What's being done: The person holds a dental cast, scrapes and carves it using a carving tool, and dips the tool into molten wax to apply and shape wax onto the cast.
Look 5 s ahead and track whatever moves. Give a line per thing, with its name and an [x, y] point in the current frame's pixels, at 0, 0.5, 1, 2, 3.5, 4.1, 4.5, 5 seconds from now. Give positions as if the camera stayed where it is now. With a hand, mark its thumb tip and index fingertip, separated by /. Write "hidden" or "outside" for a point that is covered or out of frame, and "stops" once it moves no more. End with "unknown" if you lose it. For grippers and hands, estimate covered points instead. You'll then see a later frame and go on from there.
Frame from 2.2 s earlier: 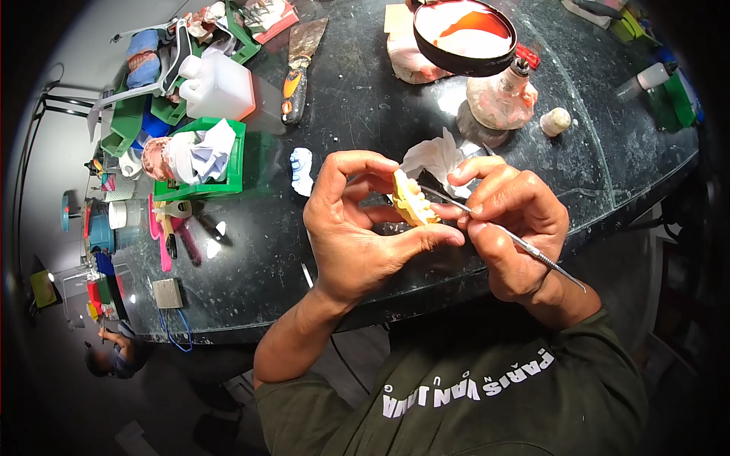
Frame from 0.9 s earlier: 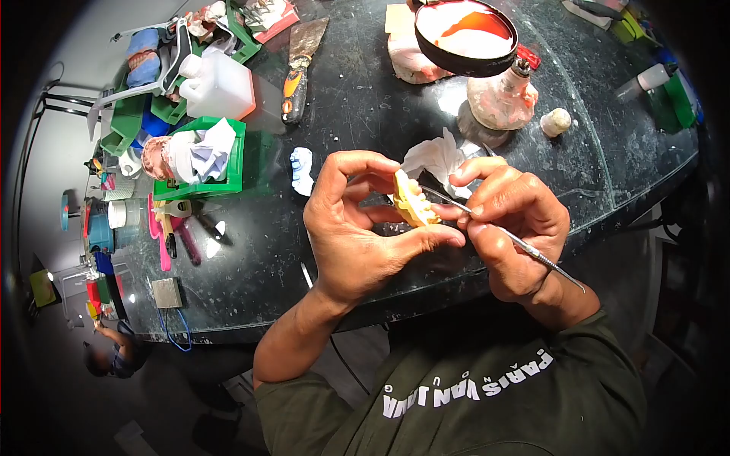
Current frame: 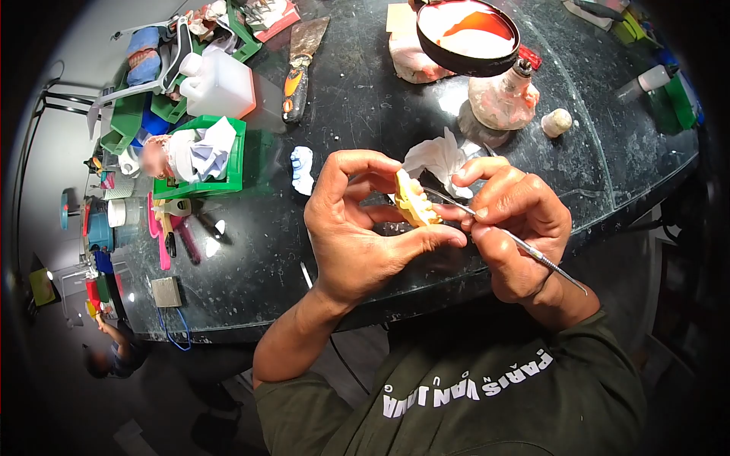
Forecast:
yellow dental cast: [415, 201] [415, 200] [415, 200] [414, 197] [424, 189] [424, 206] [424, 204] [403, 190]
metal wax carving tool: [506, 235] [509, 237] [509, 237] [511, 218] [529, 209] [515, 249] [513, 244] [517, 215]
left hand: [449, 235]/[397, 163] [449, 235]/[398, 164] [447, 232]/[394, 164] [449, 228]/[403, 161] [431, 213]/[423, 157] [440, 238]/[433, 176] [443, 234]/[423, 161] [441, 221]/[393, 148]
right hand: [480, 226]/[485, 222] [480, 228]/[488, 224] [483, 225]/[488, 221] [489, 214]/[493, 206] [508, 198]/[519, 187] [488, 237]/[507, 235] [490, 230]/[512, 227] [484, 199]/[496, 195]

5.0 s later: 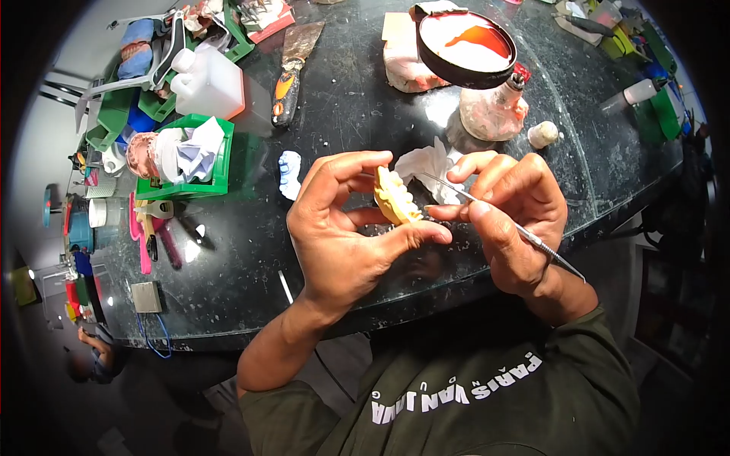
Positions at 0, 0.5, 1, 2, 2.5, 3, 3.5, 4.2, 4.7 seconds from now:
yellow dental cast: [396, 197] [399, 181] [404, 190] [413, 199] [417, 201] [417, 202] [417, 202] [417, 197] [417, 194]
metal wax carving tool: [509, 222] [506, 214] [513, 218] [511, 230] [510, 242] [509, 244] [509, 242] [513, 228] [512, 226]
left hand: [432, 228]/[388, 155] [431, 205]/[392, 145] [429, 213]/[392, 156] [432, 227]/[390, 173] [439, 227]/[399, 182] [437, 226]/[401, 181] [436, 224]/[400, 178] [433, 218]/[402, 165] [432, 216]/[404, 159]
right hand: [478, 206]/[488, 203] [471, 198]/[481, 191] [474, 199]/[487, 197] [468, 209]/[493, 213] [466, 210]/[489, 219] [465, 211]/[489, 221] [469, 210]/[490, 219] [471, 204]/[493, 212] [474, 209]/[490, 206]

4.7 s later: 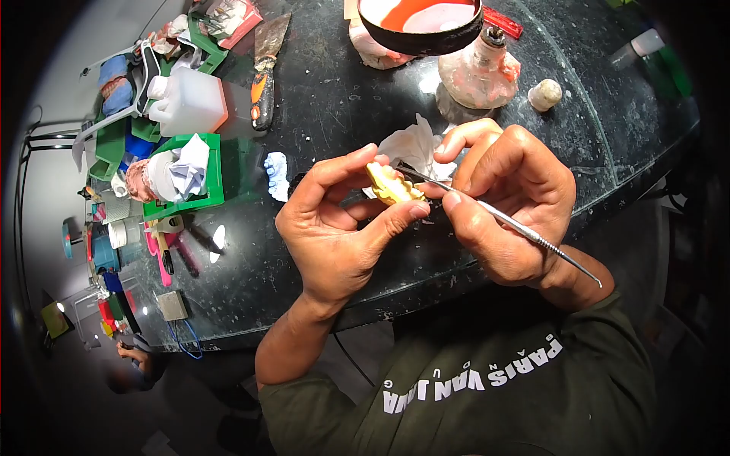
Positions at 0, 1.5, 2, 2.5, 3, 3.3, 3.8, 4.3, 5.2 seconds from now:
yellow dental cast: [394, 185] [401, 189] [385, 178] [374, 175] [374, 177] [376, 180] [378, 183] [391, 193] [401, 225]
metal wax carving tool: [502, 217] [505, 226] [514, 200] [513, 196] [569, 148] [593, 88] [608, 89] [559, 168] [518, 191]
left hand: [415, 207]/[373, 149] [406, 212]/[392, 144] [407, 206]/[367, 144] [393, 199]/[359, 137] [393, 202]/[362, 139] [398, 203]/[369, 145] [398, 208]/[371, 145] [406, 218]/[386, 158] [403, 246]/[417, 199]
right hand: [454, 199]/[472, 195] [467, 201]/[484, 205] [464, 168]/[476, 157] [489, 165]/[464, 137] [541, 117]/[542, 85] [568, 71]/[559, 51] [587, 74]/[570, 46] [575, 171]/[530, 156] [531, 181]/[510, 188]

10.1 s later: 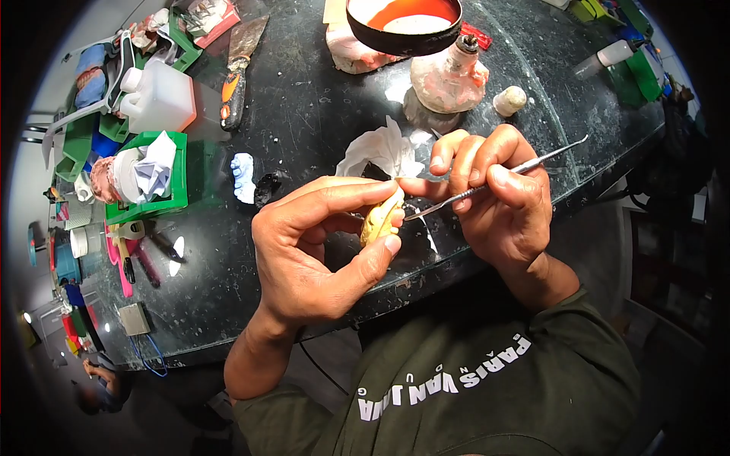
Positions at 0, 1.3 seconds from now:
yellow dental cast: [383, 217] [374, 200]
metal wax carving tool: [497, 178] [547, 126]
left hand: [387, 241]/[392, 187] [389, 222]/[372, 166]
right hand: [501, 169]/[484, 181] [539, 120]/[530, 100]

